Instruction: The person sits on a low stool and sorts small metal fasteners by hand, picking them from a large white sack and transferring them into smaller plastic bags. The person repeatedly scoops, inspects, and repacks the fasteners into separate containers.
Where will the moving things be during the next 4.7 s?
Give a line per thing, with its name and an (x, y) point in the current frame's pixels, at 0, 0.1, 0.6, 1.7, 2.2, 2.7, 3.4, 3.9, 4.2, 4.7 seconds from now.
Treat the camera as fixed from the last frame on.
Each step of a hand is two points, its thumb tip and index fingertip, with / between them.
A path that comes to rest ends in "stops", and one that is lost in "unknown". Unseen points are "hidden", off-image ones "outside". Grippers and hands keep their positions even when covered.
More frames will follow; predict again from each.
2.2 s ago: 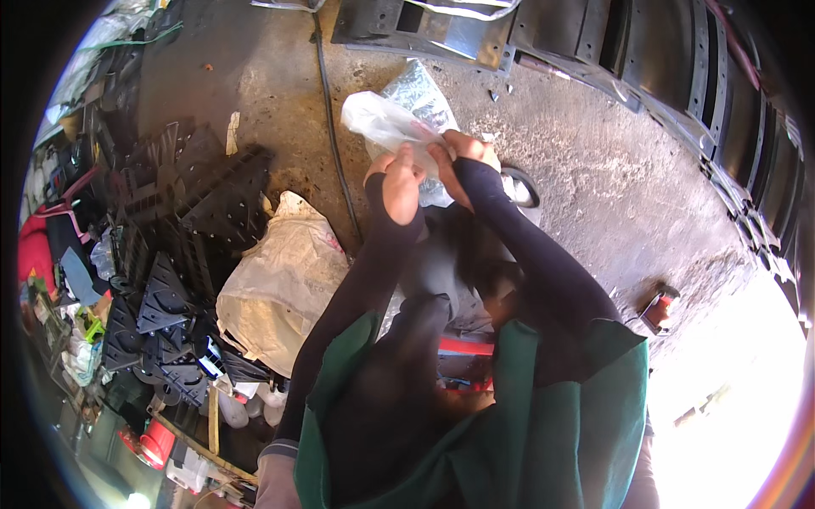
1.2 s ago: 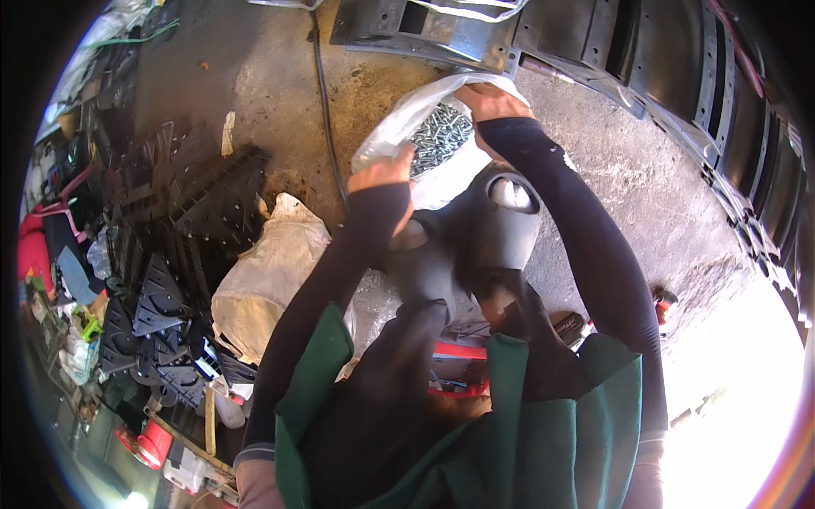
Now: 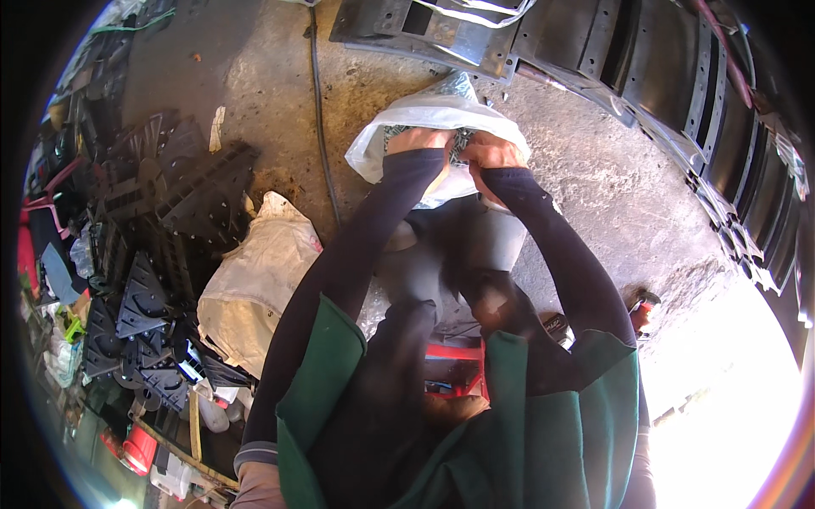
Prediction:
left hand: (448, 143)/(450, 135) (446, 144)/(447, 140) (435, 157)/(431, 156) (433, 168)/(435, 160) (435, 177)/(433, 164) (429, 152)/(434, 140) (398, 141)/(400, 127) (403, 143)/(398, 133) (392, 139)/(392, 134) (402, 137)/(424, 145)
right hand: (475, 158)/(465, 152) (474, 149)/(467, 141) (466, 138)/(456, 131) (472, 177)/(464, 170) (463, 163)/(453, 153) (466, 158)/(471, 152) (429, 148)/(423, 139) (418, 147)/(413, 137) (418, 141)/(417, 133) (426, 169)/(421, 151)

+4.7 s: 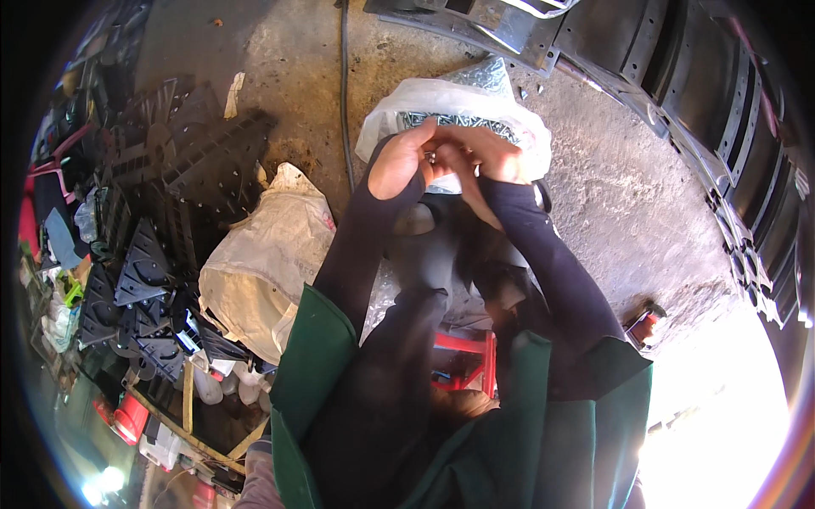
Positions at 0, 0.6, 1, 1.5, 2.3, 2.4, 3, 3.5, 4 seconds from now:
left hand: (432, 118)/(454, 128) (413, 119)/(423, 113) (435, 112)/(427, 114) (440, 127)/(430, 130) (438, 133)/(437, 124) (439, 136)/(436, 131) (439, 135)/(433, 130) (436, 130)/(429, 129) (432, 129)/(428, 127)
right hand: (454, 153)/(451, 134) (465, 124)/(453, 111) (468, 145)/(461, 136) (460, 131)/(460, 119) (454, 121)/(457, 107) (454, 119)/(456, 104) (448, 112)/(446, 93) (453, 111)/(444, 89) (464, 115)/(456, 99)

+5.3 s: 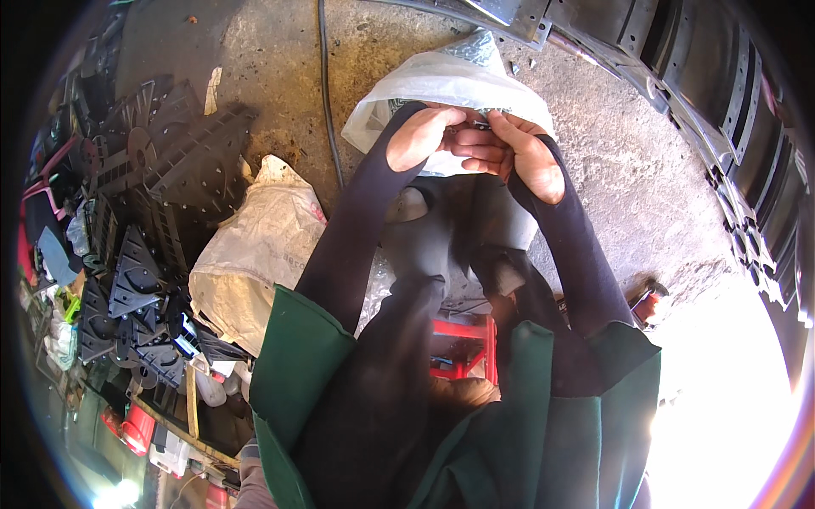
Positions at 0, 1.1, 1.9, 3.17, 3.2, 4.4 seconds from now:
small metal fastener: (480, 125) (472, 125) (416, 116) hidden hidden hidden
left hand: (460, 112)/(475, 118) (458, 120)/(476, 117) (422, 99)/(435, 92) (423, 126)/(410, 117) (424, 129)/(410, 119) (409, 125)/(406, 113)
right hand: (494, 112)/(468, 122) (485, 115)/(466, 125) (498, 120)/(488, 115) (461, 118)/(463, 109) (457, 117)/(459, 107) (443, 120)/(425, 112)

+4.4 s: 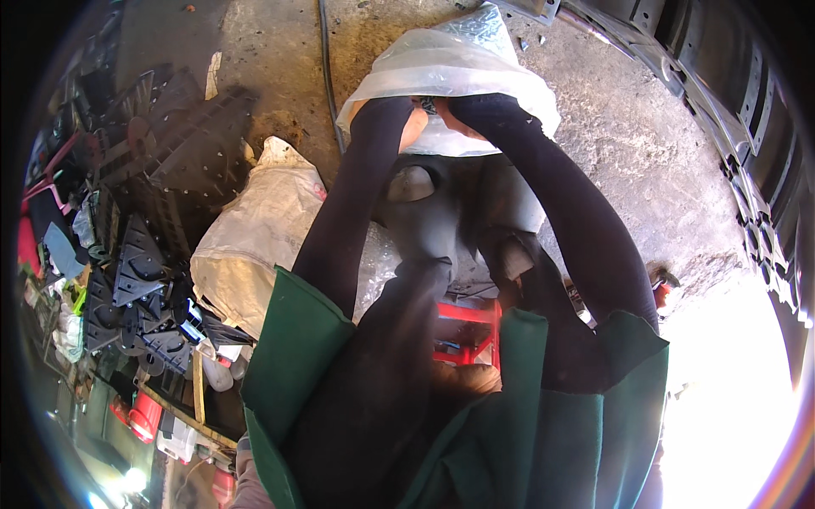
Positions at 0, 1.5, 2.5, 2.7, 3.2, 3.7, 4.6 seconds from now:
left hand: (414, 102)/(411, 91) (432, 81)/(450, 96) (442, 101)/(434, 90) (436, 99)/(432, 89) (438, 102)/(432, 96) (439, 87)/(452, 99) (421, 87)/(433, 90)
right hand: (450, 98)/(432, 90) (460, 111)/(458, 107) (465, 108)/(462, 90) (463, 105)/(458, 89) (472, 98)/(468, 88) (451, 103)/(446, 121) (478, 128)/(466, 110)

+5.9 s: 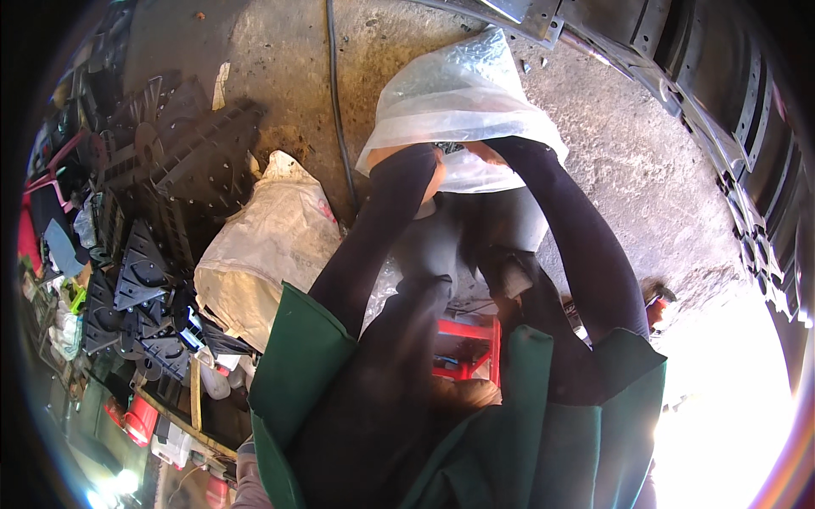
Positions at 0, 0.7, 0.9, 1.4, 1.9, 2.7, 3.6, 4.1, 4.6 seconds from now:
left hand: (435, 161)/(425, 159) (445, 118)/(448, 118) (449, 110)/(463, 122) (448, 107)/(464, 112) (436, 103)/(450, 116) (438, 108)/(448, 115) (462, 145)/(461, 137) (448, 140)/(447, 126) (463, 144)/(459, 129)
right hand: (470, 133)/(462, 123) (482, 131)/(486, 114) (482, 121)/(495, 121) (503, 128)/(499, 117) (476, 142)/(473, 122) (480, 100)/(457, 102) (504, 127)/(482, 108) stops

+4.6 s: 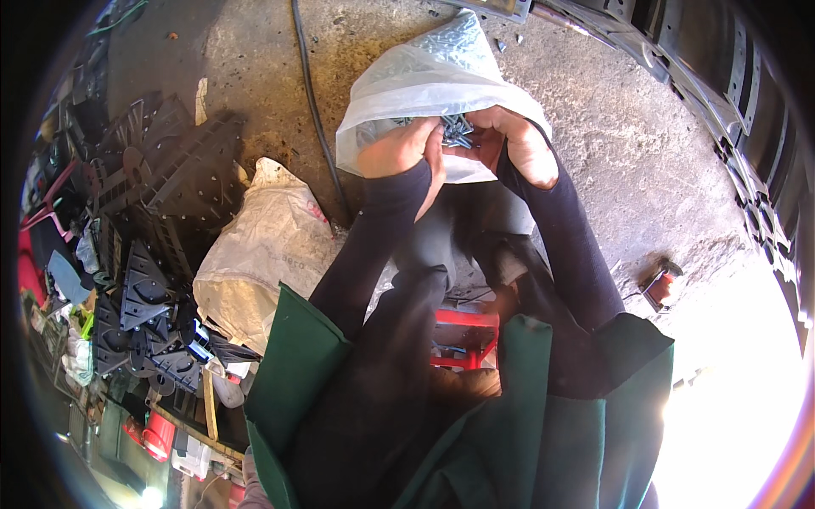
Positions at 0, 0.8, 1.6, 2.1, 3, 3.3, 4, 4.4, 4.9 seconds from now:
handful of metal screws: (455, 130) (453, 129) (457, 130) (451, 128) (452, 136) (459, 133) (466, 135) (478, 139) hidden
left hand: (441, 131)/(436, 116) (432, 130)/(437, 123) (441, 139)/(441, 127) (413, 133)/(427, 138) (428, 123)/(434, 138) (398, 133)/(406, 143) (449, 130)/(452, 119) (466, 141)/(464, 135) (401, 105)/(412, 123)
right hand: (477, 112)/(457, 95) (475, 116)/(453, 101) (484, 115)/(458, 99) (486, 112)/(456, 92) (479, 127)/(461, 118) (489, 113)/(457, 97) (487, 126)/(456, 112) (508, 131)/(468, 117) (480, 125)/(479, 97)

